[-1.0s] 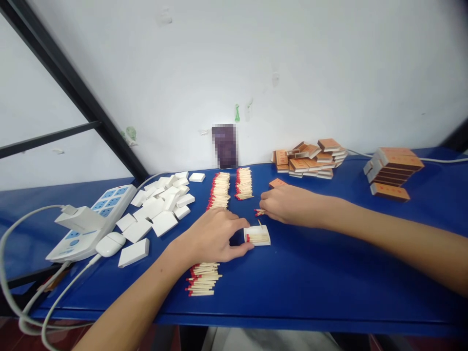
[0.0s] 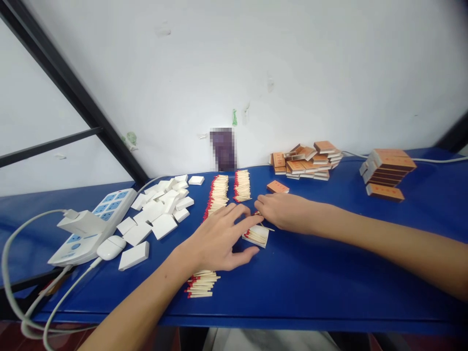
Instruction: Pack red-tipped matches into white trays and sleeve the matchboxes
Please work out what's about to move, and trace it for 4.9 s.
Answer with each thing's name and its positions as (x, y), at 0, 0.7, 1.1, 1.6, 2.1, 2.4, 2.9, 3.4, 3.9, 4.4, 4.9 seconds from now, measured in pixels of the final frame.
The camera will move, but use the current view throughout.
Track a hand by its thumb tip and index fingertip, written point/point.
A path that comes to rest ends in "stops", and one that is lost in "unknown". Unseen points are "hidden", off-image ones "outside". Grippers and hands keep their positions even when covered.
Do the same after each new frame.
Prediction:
small bunch of red-tipped matches: (258, 214) (263, 213) (251, 233) (251, 237) (252, 233) (252, 235) (253, 234) (251, 237) stops
left hand: (256, 249)/(262, 220) (253, 248)/(245, 225) (249, 246)/(243, 238) (250, 247)/(242, 241) (251, 244)/(247, 235) (251, 243)/(253, 232) (250, 244)/(255, 235) (250, 246)/(243, 238) (250, 244)/(243, 239) (249, 243)/(242, 237) (249, 244)/(239, 238)
right hand: (266, 213)/(264, 216) (268, 215)/(279, 219) (257, 238)/(269, 242) (252, 237)/(266, 244) (267, 231)/(263, 230) (269, 230)/(276, 231) (266, 222)/(270, 226) (265, 237)/(274, 239) (254, 242)/(261, 236) (255, 236)/(264, 238) (256, 240)/(260, 245)

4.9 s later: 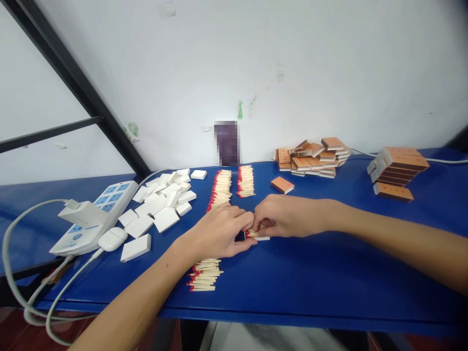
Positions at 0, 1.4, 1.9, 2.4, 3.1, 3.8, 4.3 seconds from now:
white matchbox tray: (257, 234) (259, 268) (259, 273) (255, 267) stops
bunch of red-tipped matches: hidden (202, 288) (204, 294) (203, 295) (197, 299) stops
left hand: (254, 239)/(244, 233) (177, 322)/(189, 334) (187, 297)/(196, 293) (187, 294)/(194, 299) (186, 298)/(193, 289) (186, 296)/(195, 289) (187, 297)/(195, 293)
right hand: (262, 236)/(265, 240) (254, 280)/(262, 266) (263, 281)/(262, 267) (257, 280)/(257, 264) stops

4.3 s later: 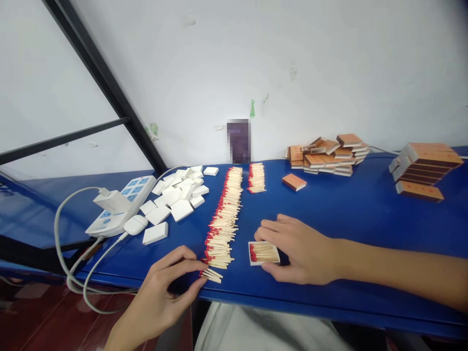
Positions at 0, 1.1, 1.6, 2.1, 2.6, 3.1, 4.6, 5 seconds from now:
left hand: (202, 274)/(209, 272) (201, 280)/(211, 267) (202, 279)/(210, 275) (202, 278)/(215, 262) (202, 278)/(214, 263) (202, 279)/(213, 268) (202, 278)/(208, 267) (201, 278)/(208, 269)
right hand: (265, 265)/(264, 252) (265, 266)/(265, 253) (265, 266)/(265, 252) (264, 265)/(264, 251) (265, 265)/(264, 251) (264, 265)/(263, 251) (267, 272)/(262, 247) (269, 270)/(253, 254)

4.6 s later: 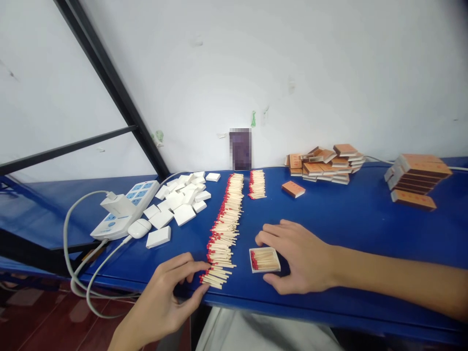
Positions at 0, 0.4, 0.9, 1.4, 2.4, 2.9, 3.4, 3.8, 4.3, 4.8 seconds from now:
white matchbox tray: (265, 259) (264, 260) (260, 263) (256, 263) (256, 263) (256, 263) (267, 259) (277, 274) stops
bunch of red-tipped matches: (215, 277) (216, 278) (216, 280) (218, 280) (236, 282) (267, 287) (293, 251) (291, 244) (290, 236) (290, 238)
left hand: (205, 280)/(211, 270) (204, 281)/(210, 272) (205, 285)/(211, 270) (208, 287)/(214, 273) (232, 283)/(238, 287) (255, 290)/(261, 282) (268, 299)/(277, 277) (261, 295)/(277, 278) (262, 296)/(277, 283) (261, 297)/(278, 285)
right hand: (268, 276)/(262, 251) (269, 274)/(254, 258) (262, 303)/(240, 284) (246, 291)/(237, 274) (250, 283)/(254, 287) (288, 291)/(279, 293) (307, 244)/(315, 255) (306, 238)/(310, 249) (300, 234)/(301, 239) (309, 237)/(311, 241)

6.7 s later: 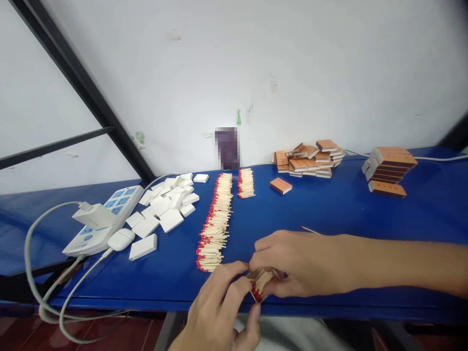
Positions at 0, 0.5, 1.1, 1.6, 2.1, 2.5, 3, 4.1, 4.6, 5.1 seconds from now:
white matchbox tray: (263, 286) (260, 288) (256, 283) (252, 289) (253, 283) (256, 282) stops
bunch of red-tipped matches: (262, 282) (256, 285) (256, 284) (251, 288) (253, 283) (256, 282) (256, 282) (256, 282) hidden hidden
single red-tipped match: (311, 230) (311, 230) (311, 230) (311, 230) hidden hidden hidden (247, 231) (249, 229) (251, 227)
single red-tipped match: hidden hidden hidden hidden hidden (261, 255) (261, 255) (241, 239) (253, 239) (259, 239)
left hand: (245, 299)/(256, 284) (237, 296)/(254, 296) (226, 293)/(242, 303) (225, 302)/(231, 317) (230, 304)/(241, 301) (226, 309)/(237, 306) (236, 320)/(248, 334) (242, 312)/(248, 325) (248, 310)/(259, 304) (249, 296)/(257, 287)
right hand: (270, 290)/(271, 288) (271, 280)/(274, 295) (253, 277)/(254, 279) (254, 304)/(251, 309) (263, 282)/(262, 291) (271, 243)/(267, 249) (305, 222)/(308, 227) (256, 232)/(241, 232) (265, 235)/(253, 245) (268, 239)/(261, 249)

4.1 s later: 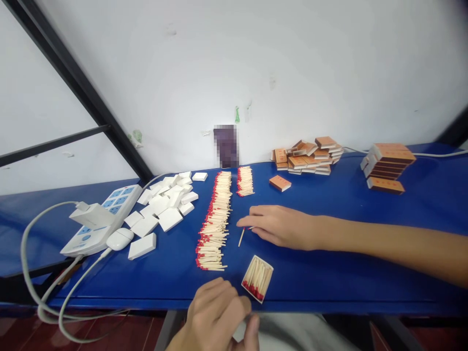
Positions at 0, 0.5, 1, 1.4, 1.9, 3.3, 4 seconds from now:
single red-tipped match: (241, 236) (253, 236) (259, 236) (261, 238) (261, 239) hidden hidden
left hand: (244, 309)/(249, 322) (249, 306)/(260, 300) (250, 293)/(258, 284) (250, 291)/(260, 282) (252, 290)/(261, 280) (253, 293)/(252, 299) (255, 295)/(262, 291)
right hand: (256, 230)/(241, 229) (265, 232)/(253, 243) (268, 236)/(261, 246) (267, 231)/(256, 238) (257, 230)/(257, 235) (266, 273)/(273, 286) (256, 280)/(252, 264)

